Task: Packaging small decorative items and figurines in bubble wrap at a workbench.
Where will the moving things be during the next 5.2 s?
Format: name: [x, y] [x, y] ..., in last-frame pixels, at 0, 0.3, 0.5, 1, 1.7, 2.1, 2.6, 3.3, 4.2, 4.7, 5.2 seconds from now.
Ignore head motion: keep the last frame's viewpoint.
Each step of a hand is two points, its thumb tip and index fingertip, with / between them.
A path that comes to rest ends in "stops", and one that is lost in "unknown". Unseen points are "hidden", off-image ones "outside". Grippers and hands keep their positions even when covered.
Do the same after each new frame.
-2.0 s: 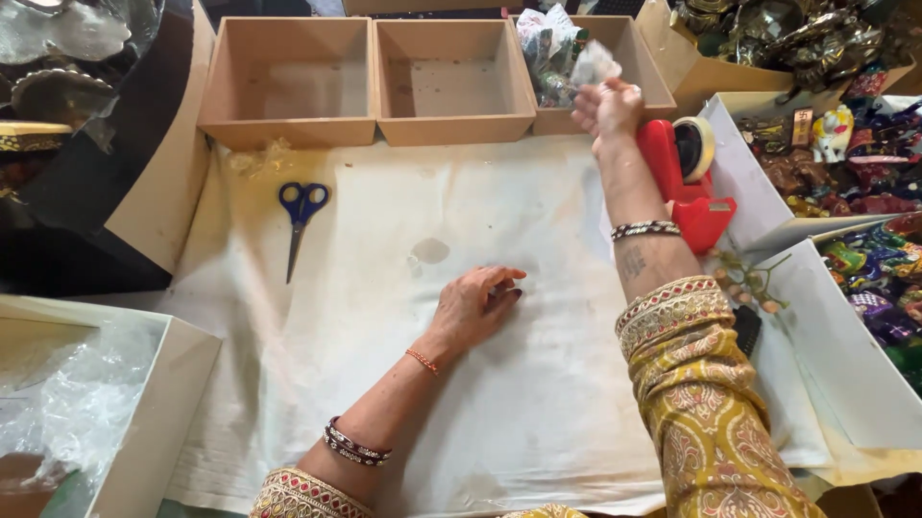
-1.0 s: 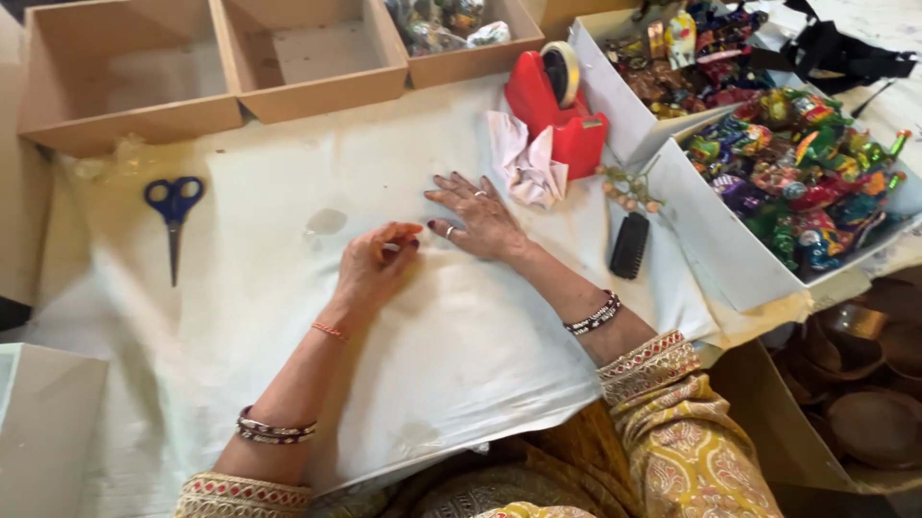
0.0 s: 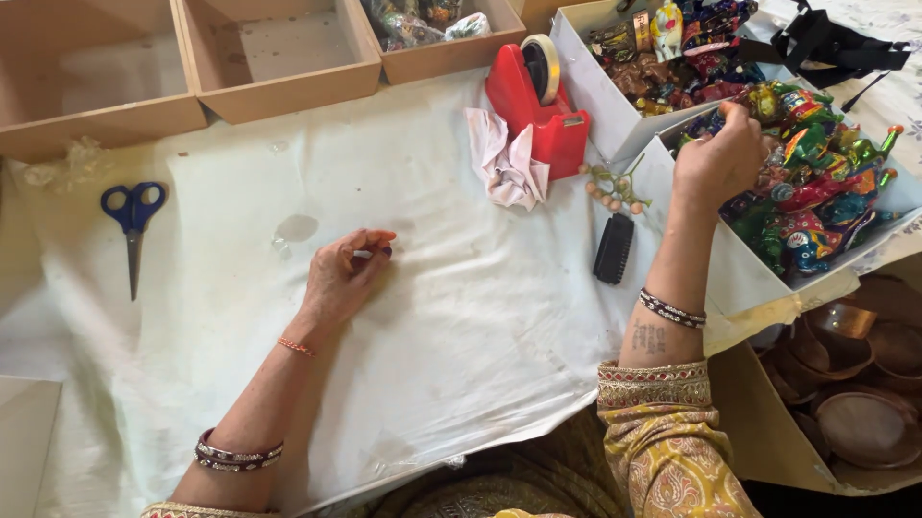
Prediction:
blue and green painted camel figurine: [697, 134] [698, 129] [703, 124] [498, 176] [445, 224] stops
left hand: [383, 251]/[389, 237] [384, 251]/[390, 238] [386, 250]/[391, 240] [383, 250]/[390, 238] [384, 253]/[390, 240] [384, 253]/[390, 239] [385, 252]/[391, 240] [382, 252]/[390, 239] [498, 431]/[502, 357] [461, 497]/[481, 420] [260, 485]/[232, 425]
right hand: [709, 136]/[725, 109] [701, 135]/[714, 119] [706, 126]/[718, 111] [521, 163]/[503, 144] [664, 98]/[680, 85] [667, 111]/[693, 95] [425, 239]/[422, 205] [583, 103]/[558, 89] [524, 268]/[517, 247] [555, 383]/[537, 333] [416, 302]/[395, 265]

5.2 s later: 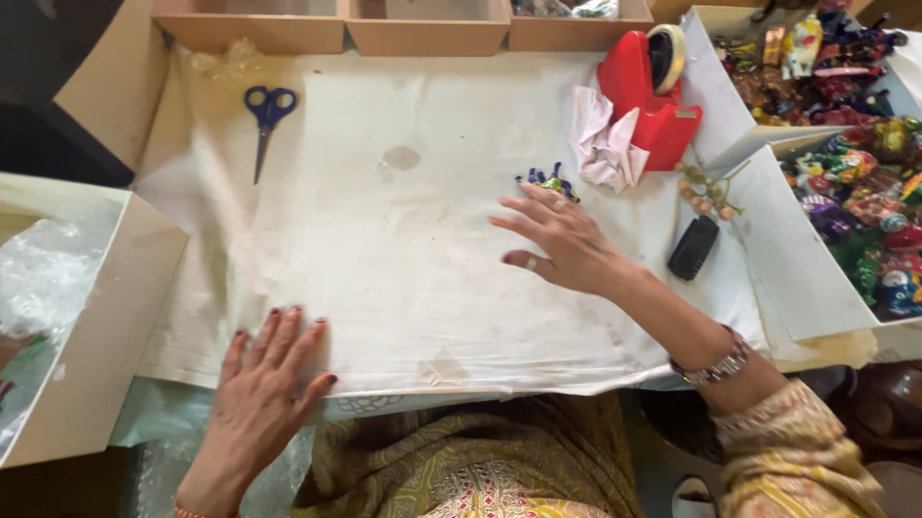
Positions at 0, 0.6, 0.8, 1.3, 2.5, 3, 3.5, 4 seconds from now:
clear bubble wrap sheet: hidden [214, 479] [214, 479] [219, 476] [240, 443] [432, 173] [453, 160] [482, 166]
left hand: [330, 377]/[321, 319] [308, 455]/[282, 427] [303, 479]/[289, 452] [255, 474]/[259, 466] [225, 408]/[231, 369] [412, 128]/[408, 133] [398, 131]/[396, 143] [469, 174]/[461, 143]
right hand: [506, 259]/[496, 219] [412, 247]/[403, 207] [410, 247]/[403, 208] [410, 248]/[403, 209] [409, 249]/[404, 210] [443, 206]/[462, 148] [510, 169]/[504, 139] [522, 142]/[511, 143]

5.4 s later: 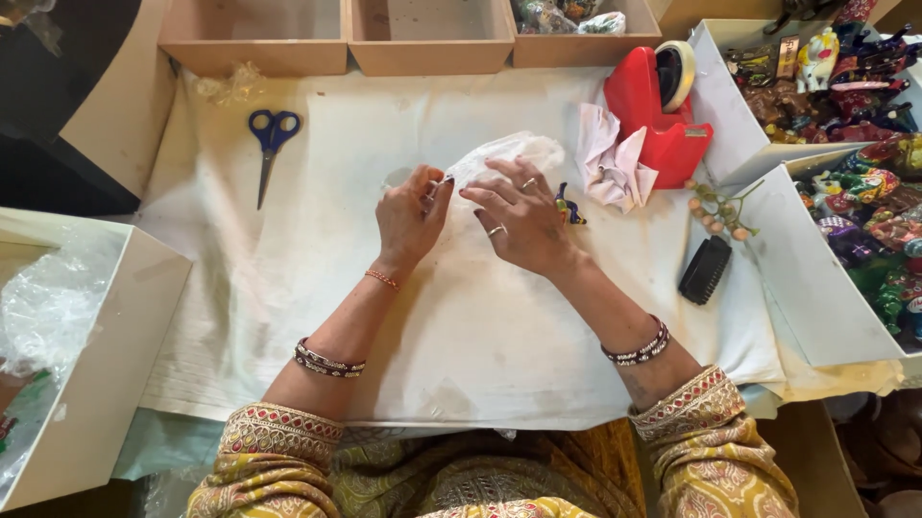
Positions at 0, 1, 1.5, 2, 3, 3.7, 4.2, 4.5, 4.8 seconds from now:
clear bubble wrap sheet: [493, 170] [493, 171] [487, 178] [486, 172] [454, 164] [450, 178] [458, 175] [459, 176] [458, 182]
left hand: [447, 181]/[440, 180] [463, 203]/[473, 187] [465, 203]/[463, 195] [471, 201]/[466, 198] [472, 201]/[464, 205] [463, 189]/[449, 177] [470, 193]/[458, 180] [470, 199]/[479, 165] [468, 203]/[479, 170]
right hand: [479, 206]/[468, 189] [494, 207]/[486, 196] [500, 199]/[489, 192] [516, 189]/[500, 184] [512, 174]/[517, 170] [492, 192]/[499, 186] [502, 189]/[499, 183] [489, 195]/[493, 181] [506, 179]/[512, 180]

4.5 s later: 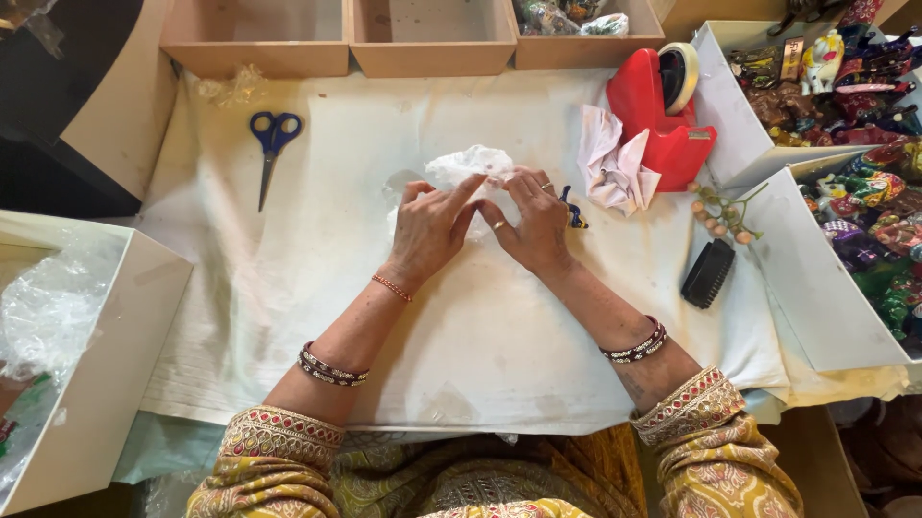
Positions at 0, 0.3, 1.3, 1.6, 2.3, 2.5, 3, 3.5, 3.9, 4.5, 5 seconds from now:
blue and green painted camel figurine: [571, 214] [571, 214] [571, 214] [571, 214] [571, 214] [571, 214] [571, 214] [551, 214] [573, 209] [592, 204] [592, 204]
clear bubble wrap sheet: [461, 178] [460, 184] [476, 156] [464, 163] [481, 171] [475, 180] [478, 165] [448, 186] [470, 176] [467, 198] [475, 168]
left hand: [472, 201]/[481, 168] [470, 205]/[481, 172] [464, 190]/[447, 169] [458, 186]/[424, 149] [429, 172]/[424, 164] [447, 178]/[416, 142] [422, 176]/[393, 140] [390, 174]/[370, 155] [435, 187]/[432, 171] [369, 153]/[369, 150] [475, 225]/[476, 198]
right hand: [491, 197]/[495, 183] [508, 181]/[514, 182] [526, 173]/[527, 169] [513, 176]/[506, 172] [547, 150]/[536, 152] [532, 161]/[520, 164] [552, 149]/[543, 151] [510, 197]/[517, 177] [550, 171]/[556, 150] [477, 244]/[476, 197] [499, 207]/[492, 173]

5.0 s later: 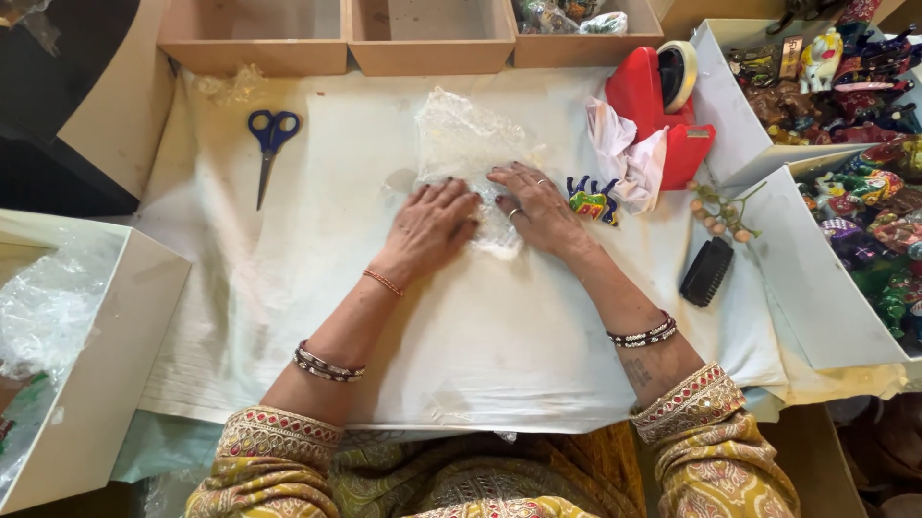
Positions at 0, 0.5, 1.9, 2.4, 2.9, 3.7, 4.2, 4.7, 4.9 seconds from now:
left hand: [474, 224]/[474, 197] [451, 196]/[450, 180] [461, 202]/[445, 208] [469, 216]/[447, 218] [465, 207]/[456, 207] stops
right hand: [497, 206]/[490, 172] [511, 198]/[498, 179] [491, 192]/[498, 189] [481, 204]/[482, 198] [493, 187]/[493, 192] [492, 185]/[494, 190] [477, 207]/[479, 177] [486, 201]/[489, 195] [510, 186]/[511, 182]

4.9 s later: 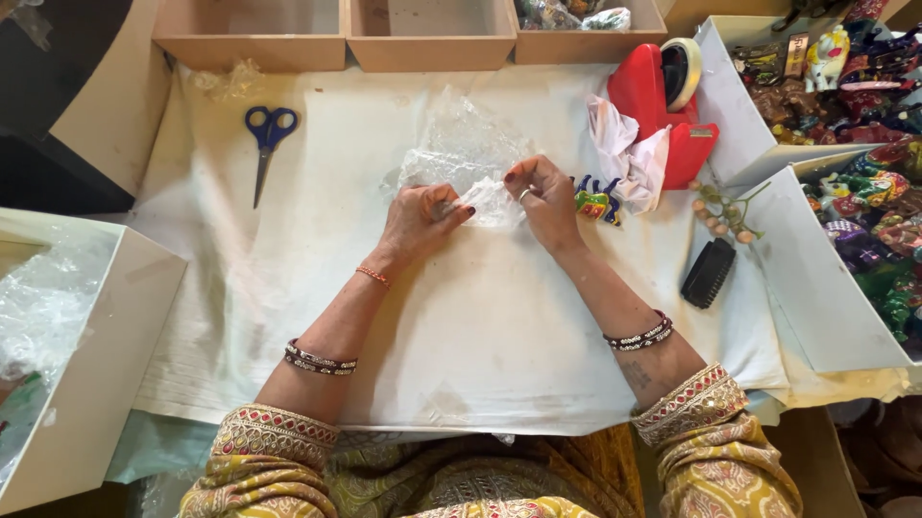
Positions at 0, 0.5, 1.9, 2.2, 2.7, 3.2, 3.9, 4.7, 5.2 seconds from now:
clear bubble wrap sheet: [464, 158] [462, 161] [463, 155] [466, 155] [466, 158] [459, 132] [458, 147] [460, 154] [457, 158]
left hand: [470, 210]/[455, 211] [438, 172]/[438, 186] [456, 195]/[452, 185] [473, 211]/[465, 205] [435, 168]/[435, 183] [407, 154]/[419, 166] [419, 159]/[436, 171] [471, 201]/[460, 179] [467, 203]/[459, 168]
right hand: [512, 184]/[513, 180] [543, 150]/[534, 159] [486, 195]/[490, 190] [480, 201]/[480, 180] [529, 162]/[531, 165] [527, 214]/[503, 202] [503, 210]/[510, 202] [503, 193]/[499, 189] [493, 209]/[493, 204]

